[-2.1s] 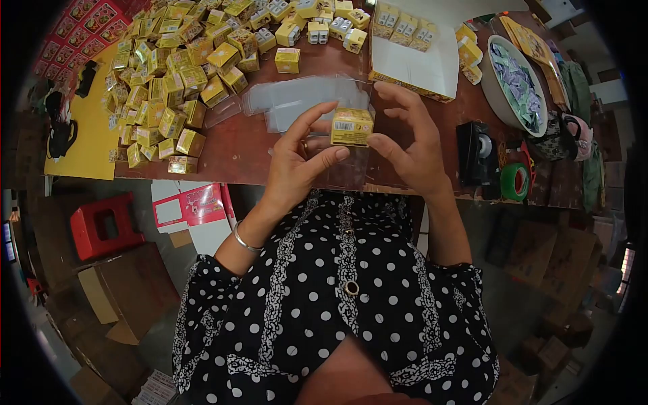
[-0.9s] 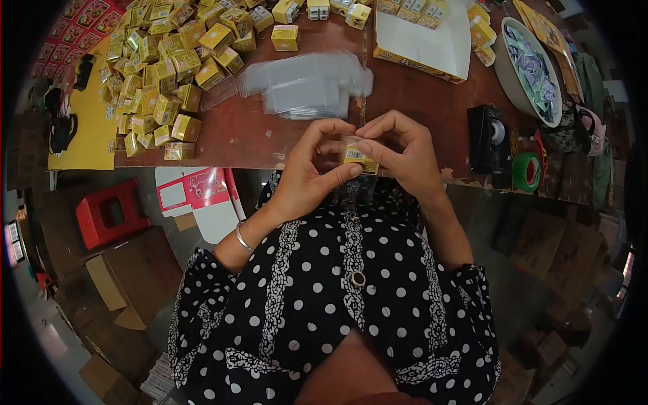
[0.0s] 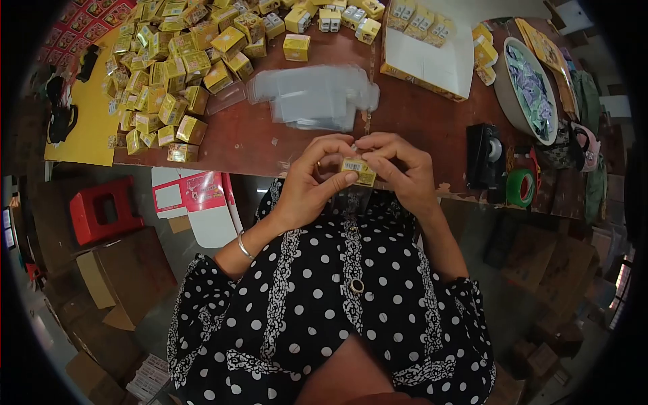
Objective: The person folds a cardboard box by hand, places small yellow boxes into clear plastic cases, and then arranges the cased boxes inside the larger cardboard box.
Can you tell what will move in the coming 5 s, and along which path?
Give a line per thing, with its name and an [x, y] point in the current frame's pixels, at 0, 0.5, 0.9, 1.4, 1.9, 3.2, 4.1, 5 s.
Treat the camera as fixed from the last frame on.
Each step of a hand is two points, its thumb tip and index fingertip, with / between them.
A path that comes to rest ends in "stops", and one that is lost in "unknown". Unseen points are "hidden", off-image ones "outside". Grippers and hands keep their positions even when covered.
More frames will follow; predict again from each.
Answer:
clear plastic case with yellow box insert: [355, 177] [325, 165] [304, 158] [299, 149] [314, 155] [336, 163] [348, 165] [371, 180]
yellow cube keychain toy with white keys: [368, 30] [368, 30] [327, 19] [328, 25] [398, 117] [414, 131] [425, 133] [375, 161]
left hand: [352, 175]/[350, 147] [321, 183]/[327, 124] [300, 176]/[305, 136] [300, 163]/[300, 130] [314, 164]/[312, 126] [336, 174]/[336, 137] [346, 176]/[344, 134] [364, 189]/[368, 130]
right hand: [371, 163]/[366, 153] [342, 102]/[335, 87] [323, 21]/[331, 7] [335, 37]/[333, 13] [408, 131]/[398, 92] [421, 132]/[415, 120] [431, 158]/[428, 125] [411, 176]/[400, 116]

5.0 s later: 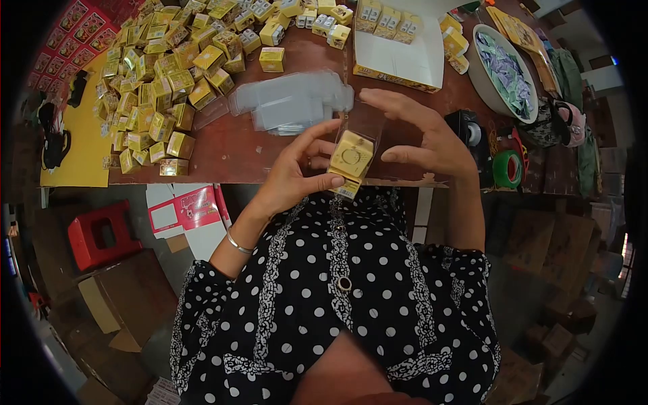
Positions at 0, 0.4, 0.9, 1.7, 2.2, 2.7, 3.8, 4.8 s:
clear plastic case with yellow box insert: [349, 172] [346, 187] [342, 203] [338, 211] [335, 210] [357, 186] [373, 188] [379, 154]
yellow cube keychain toy with white keys: [352, 155] [346, 172] [343, 192] [338, 202] [335, 201] [357, 175] [374, 178] [380, 148]
left hand: [343, 182]/[342, 126] [343, 196]/[340, 152] [334, 185]/[334, 174] [333, 189]/[337, 180] [326, 207]/[334, 190] [344, 191]/[350, 170] [362, 190]/[369, 169] [368, 172]/[377, 159]
right hand: [385, 163]/[367, 107] [358, 182]/[359, 147] [354, 192]/[357, 176] [345, 188]/[346, 182] [346, 199]/[346, 190] [496, 164]/[493, 161] [477, 176]/[474, 176] [400, 170]/[395, 163]

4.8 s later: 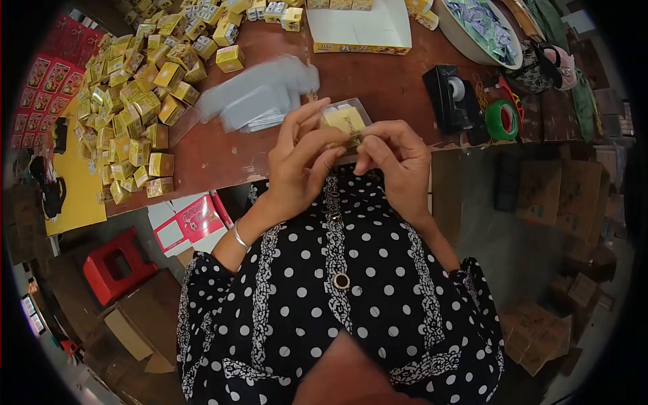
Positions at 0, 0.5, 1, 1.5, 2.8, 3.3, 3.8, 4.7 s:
clear plastic case with yellow box insert: [345, 129] [347, 129] [350, 142] [360, 140] [365, 156] [368, 139] [363, 130] [362, 134]
yellow cube keychain toy with white keys: [344, 122] [346, 123] [350, 134] [344, 149] hidden hidden [344, 138] [344, 145]
left hand: [339, 150]/[344, 134] [342, 150]/[346, 136] [346, 155]/[343, 134] [353, 175]/[351, 123] [357, 173]/[353, 135] [364, 164]/[353, 123] [358, 152]/[347, 116] [362, 159]/[348, 122]
right hand: [371, 140]/[364, 134] [362, 138]/[365, 122] [354, 149]/[351, 119] [374, 152]/[389, 94] [469, 130]/[464, 132] [479, 131]/[478, 130] [390, 148]/[385, 140] [376, 146]/[373, 115]

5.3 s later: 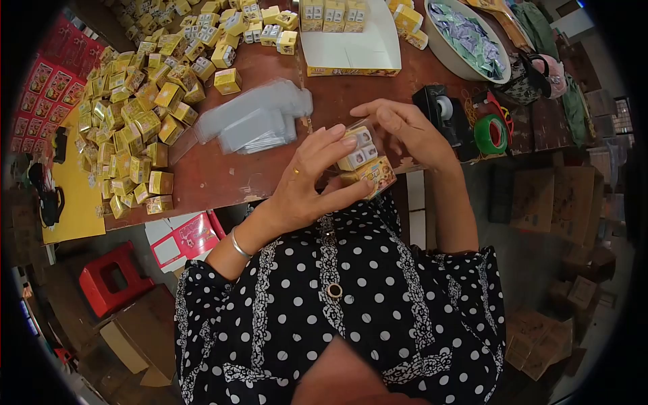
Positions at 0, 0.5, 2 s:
clear plastic case with yellow box insert: [366, 164] [385, 35] [376, 4]
yellow cube keychain toy with white keys: [357, 150] [394, 32] [380, 2]
left hand: [345, 186]/[367, 185] [321, 163]/[332, 143] [363, 43]/[353, 9]
right hand: [377, 110]/[357, 115] [398, 45]/[398, 26] [390, 11]/outside

